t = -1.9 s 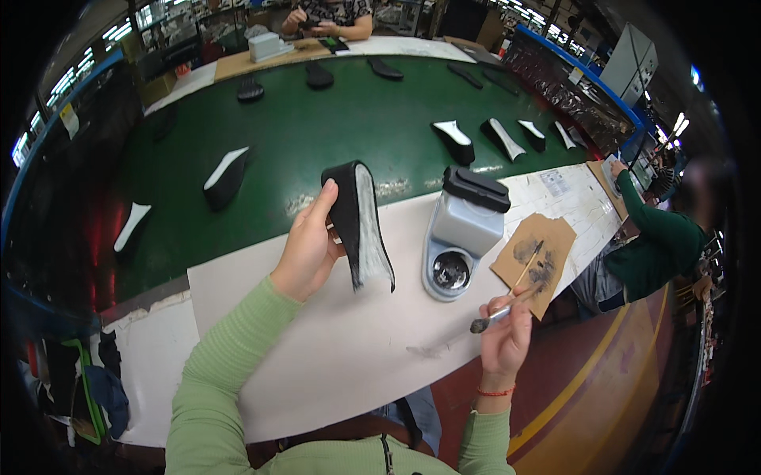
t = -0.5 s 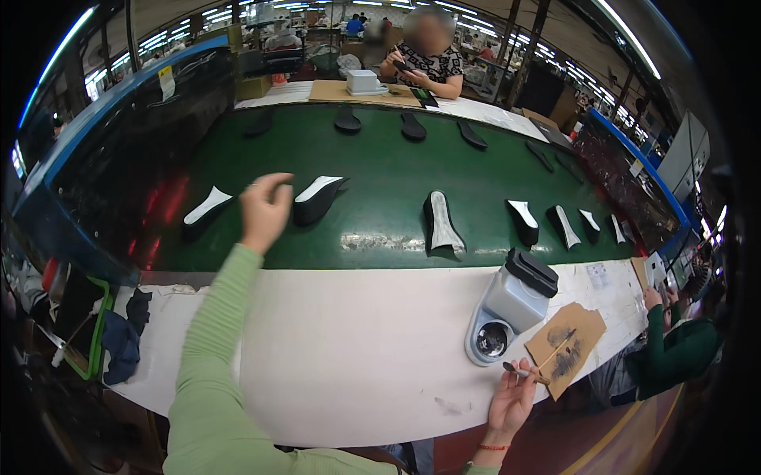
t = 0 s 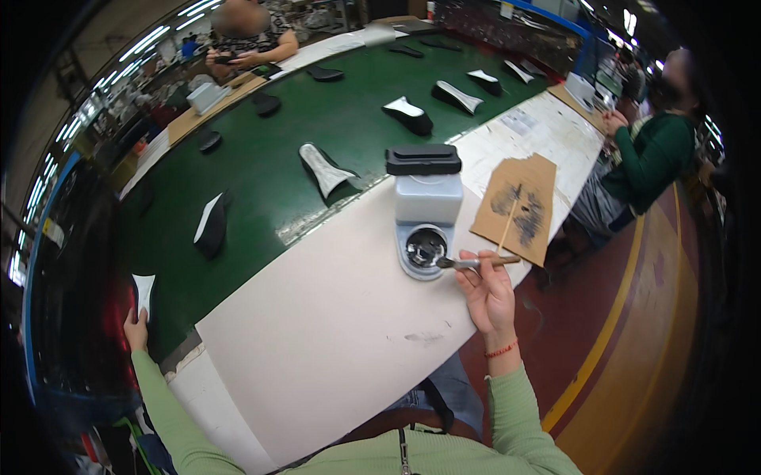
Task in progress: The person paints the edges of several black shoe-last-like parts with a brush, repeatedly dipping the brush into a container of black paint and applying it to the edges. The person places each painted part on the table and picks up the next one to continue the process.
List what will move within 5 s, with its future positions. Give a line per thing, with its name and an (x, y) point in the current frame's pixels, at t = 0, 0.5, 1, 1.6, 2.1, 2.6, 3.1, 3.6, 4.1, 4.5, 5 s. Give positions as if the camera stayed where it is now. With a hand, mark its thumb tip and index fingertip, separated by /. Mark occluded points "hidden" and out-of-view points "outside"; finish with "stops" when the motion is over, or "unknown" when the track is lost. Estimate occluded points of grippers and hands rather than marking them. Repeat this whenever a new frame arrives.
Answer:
black wedge sole with white top: (143, 297) (165, 256) (306, 298) (322, 318) (323, 322) (322, 327) (325, 337) (333, 347) (342, 369) (341, 380) (349, 395)
wooden-handled paintbrush: (478, 262) (487, 265) (493, 255) (482, 228) (469, 220) (473, 224) (461, 222) (436, 256) (427, 332) (439, 328) (440, 319)
left hand: (141, 309)/(131, 305) (172, 292)/(176, 265) (278, 296)/(322, 290) (306, 306)/(339, 302) (309, 311)/(339, 310) (314, 316)/(337, 295) (321, 324)/(336, 290) (332, 336)/(335, 287) (340, 361)/(331, 290) (339, 378)/(343, 303) (344, 400)/(356, 318)
right hand: (489, 263)/(482, 254) (484, 265)/(486, 257) (487, 255)/(487, 247) (470, 230)/(478, 213) (451, 231)/(470, 201) (460, 230)/(482, 200) (445, 231)/(462, 201) (438, 248)/(437, 231) (394, 343)/(442, 309) (420, 344)/(452, 268) (426, 326)/(464, 260)

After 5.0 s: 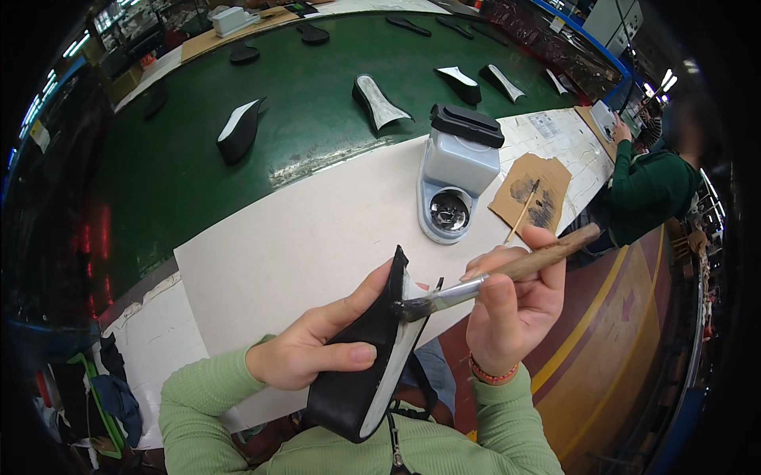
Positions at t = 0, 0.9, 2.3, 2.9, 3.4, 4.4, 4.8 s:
black wedge sole with white top: (375, 350) (376, 359) (359, 346) (359, 344) (355, 343) (350, 340) (348, 337)
wooden-handled paintbrush: (499, 275) (523, 269) (506, 304) (505, 297) (498, 308) (487, 325) (486, 332)
left hand: (373, 355)/(391, 263) (379, 372)/(407, 294) (369, 351)/(385, 270) (367, 353)/(383, 271) (362, 350)/(374, 264) (357, 343)/(361, 255) (354, 343)/(358, 254)
right hand: (488, 280)/(529, 223) (525, 266)/(562, 219) (478, 307)/(573, 262) (465, 304)/(566, 261) (449, 311)/(555, 268) (427, 326)/(525, 288) (424, 335)/(517, 299)

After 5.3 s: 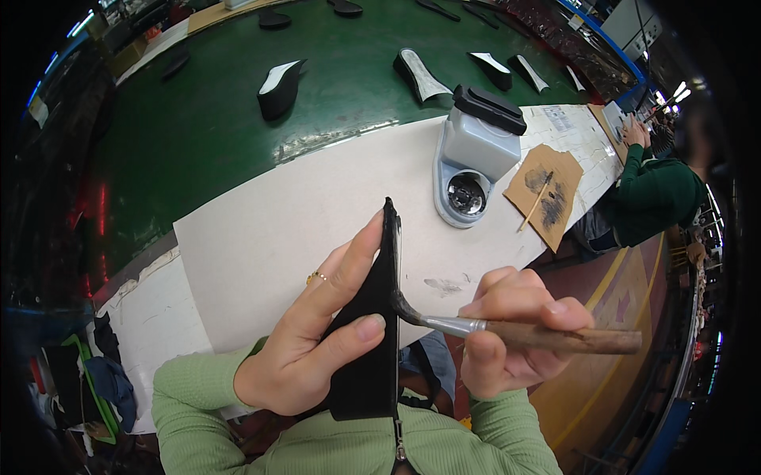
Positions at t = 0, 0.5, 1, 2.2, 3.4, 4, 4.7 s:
black wedge sole with white top: (369, 318) (365, 316) (363, 313) (379, 336) (368, 251) (390, 286) (400, 254)
wooden-handled paintbrush: (517, 334) (513, 345) (509, 358) (522, 241) (474, 210) (527, 232) (541, 228)
left hand: (375, 325)/(380, 227) (366, 329)/(366, 220) (368, 322)/(369, 220) (358, 332)/(396, 259) (359, 239)/(371, 209) (375, 293)/(393, 233) (394, 265)/(391, 188)
right hand: (449, 337)/(547, 303) (444, 352)/(541, 317) (437, 369)/(534, 337) (513, 242)/(549, 197) (480, 201)/(475, 188) (526, 234)/(559, 199) (542, 230)/(576, 185)

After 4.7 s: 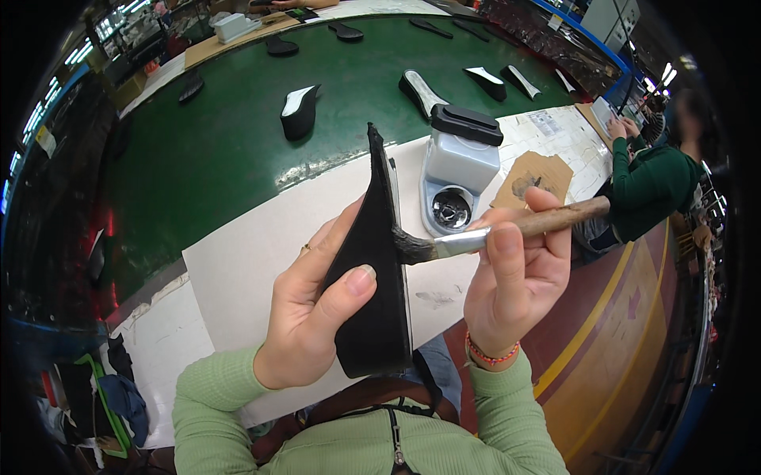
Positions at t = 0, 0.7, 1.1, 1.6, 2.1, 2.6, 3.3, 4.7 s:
black wedge sole with white top: (373, 267) (368, 244) (364, 237) (358, 227) (355, 225) (352, 229) (361, 245) (368, 257)
wooden-handled paintbrush: (502, 232) (505, 230) (507, 240) (510, 254) (514, 267) (518, 282) (527, 303) (535, 258)
left hand: (365, 276)/(364, 210) (357, 261)/(349, 191) unknown
right hand: (500, 233)/(535, 186) (498, 230)/(531, 179) (495, 242)/(530, 189) (489, 262)/(530, 206) (486, 279)/(535, 218) (477, 295)/(536, 237) (462, 317)/(531, 266) (520, 272)/(561, 194)

